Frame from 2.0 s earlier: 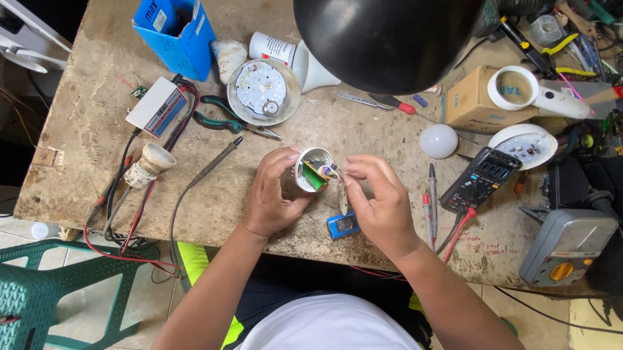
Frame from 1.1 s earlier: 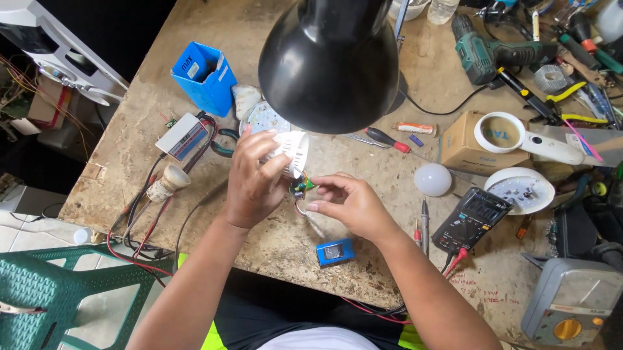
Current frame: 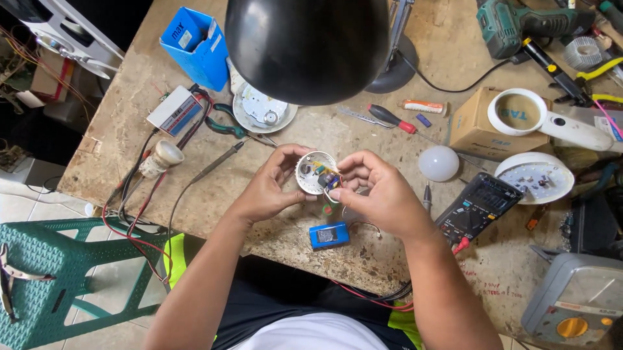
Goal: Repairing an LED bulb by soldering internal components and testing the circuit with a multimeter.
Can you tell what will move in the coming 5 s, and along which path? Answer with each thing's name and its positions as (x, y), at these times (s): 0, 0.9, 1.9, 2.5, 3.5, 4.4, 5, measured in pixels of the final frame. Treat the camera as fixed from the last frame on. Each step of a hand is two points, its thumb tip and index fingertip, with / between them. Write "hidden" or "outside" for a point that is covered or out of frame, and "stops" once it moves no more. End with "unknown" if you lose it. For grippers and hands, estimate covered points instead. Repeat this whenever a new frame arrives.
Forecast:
white LED bulb housing: (314, 172) (305, 172) (302, 163) stops
small driver circuit board: (327, 177) (308, 171) (304, 164) (305, 164) (299, 165) stops
left hand: (316, 202)/(307, 155) (314, 201)/(297, 155) (312, 192)/(292, 147) (313, 191)/(293, 147) (312, 189)/(291, 146) (306, 192)/(283, 152) (311, 187)/(295, 161)
right hand: (335, 195)/(338, 165) (318, 163)/(305, 158) (316, 159)/(312, 159) (319, 161)/(312, 158) (311, 161)/(306, 161) (306, 157)/(304, 165) (312, 158)/(305, 153)

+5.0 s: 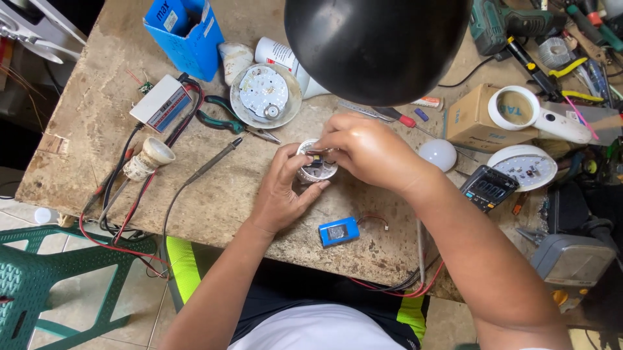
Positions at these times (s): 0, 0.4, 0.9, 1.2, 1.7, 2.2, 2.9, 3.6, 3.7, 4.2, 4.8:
white LED bulb housing: (315, 162) (320, 173) (310, 178) (310, 182) (306, 182) (300, 177) (307, 182) (307, 185) (308, 185) (316, 184) (310, 186)
small driver circuit board: (315, 161) (321, 170) (305, 176) (303, 180) (299, 178) (301, 173) (307, 179) (307, 180) (310, 179) (317, 183) (310, 183)
green cylindrical battery: hidden (345, 164) hidden hidden hidden (328, 168) (337, 202) (304, 188) (301, 190) (303, 197) (307, 194)
round LED plate: hidden (344, 151) (339, 149) (335, 147) (333, 147) (318, 143) (323, 147) (320, 148) (321, 149) (342, 167) (340, 160)
left hand: (326, 184)/(311, 158) (322, 198)/(315, 168) (316, 200)/(292, 170) (318, 205)/(294, 177) (315, 201)/(291, 174) (310, 198)/(293, 171) (319, 204)/(301, 176) (316, 203)/(301, 178) (316, 204)/(302, 180) (320, 206)/(311, 182) (317, 205)/(304, 180)
right hand: (330, 155)/(322, 150) (352, 162)/(351, 152) (318, 166)/(322, 170) (313, 177)/(313, 177) (311, 176)/(307, 177) (344, 187)/(336, 167) (333, 196)/(325, 175) (304, 188)/(314, 178) (306, 192)/(310, 185) (307, 204)/(306, 200) (312, 200)/(315, 193)

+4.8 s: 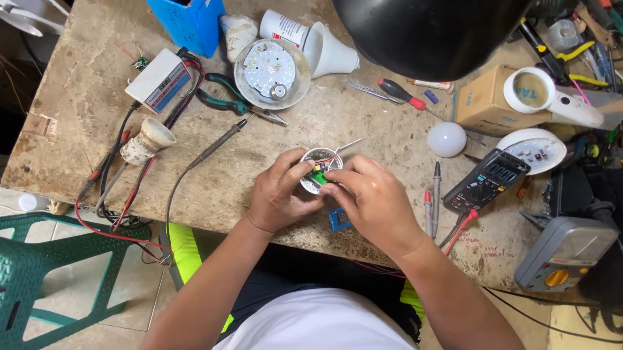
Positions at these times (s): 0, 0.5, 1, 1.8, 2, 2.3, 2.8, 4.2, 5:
white LED bulb housing: (320, 170) (320, 170) (320, 173) (322, 171) (320, 172) (315, 167) (315, 169) (335, 148) (334, 147)
small driver circuit board: (320, 167) (321, 166) (321, 169) (321, 168) (320, 168) (314, 164) (314, 165) (325, 152) hidden
green cylindrical battery: (319, 179) (323, 174) (321, 178) (319, 181) (316, 181) (314, 177) (313, 177) (331, 149) hidden
round LED plate: (351, 144) (351, 139) (355, 148) (350, 141) (347, 139) (344, 133) (335, 131) (348, 117) (347, 141)
left hand: (326, 190)/(315, 164) (326, 192)/(315, 162) (327, 196)/(316, 166) (330, 194)/(317, 165) (326, 193)/(313, 164) (322, 186)/(308, 160) (327, 187)/(308, 164) (346, 169)/(337, 131) (344, 165)/(337, 128)
right hand: (325, 185)/(327, 178) (334, 179)/(336, 171) (326, 183)/(335, 179) (326, 183)/(340, 160) (323, 184)/(337, 162) (319, 185)/(332, 150) (318, 182)/(328, 155) (344, 148)/(351, 130) (361, 159)/(354, 152)

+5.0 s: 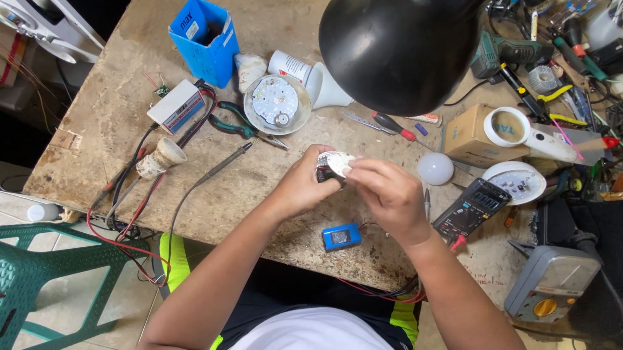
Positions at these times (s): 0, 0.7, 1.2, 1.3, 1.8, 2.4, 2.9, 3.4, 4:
white LED bulb housing: (329, 169) (332, 184) (331, 193) (332, 195) (335, 199) (331, 193) (330, 191) (327, 187) (268, 165)
round LED plate: (340, 163) (338, 182) (337, 191) (337, 192) (337, 197) (332, 190) (331, 188) (328, 185) (263, 162)
left hand: (338, 186)/(332, 152) (346, 214)/(339, 160) (343, 224)/(335, 167) (346, 225)/(336, 169) (345, 216)/(332, 177) (342, 211)/(327, 170) (340, 211)/(324, 168) (329, 210)/(325, 186) (284, 188)/(258, 165)
right hand: (352, 180)/(346, 173) (351, 202)/(340, 198) (350, 213)/(338, 204) (350, 216)/(337, 205) (342, 222)/(331, 210) (325, 221)/(324, 200) (318, 223)/(320, 196) (317, 223)/(320, 197) (417, 211)/(418, 195)

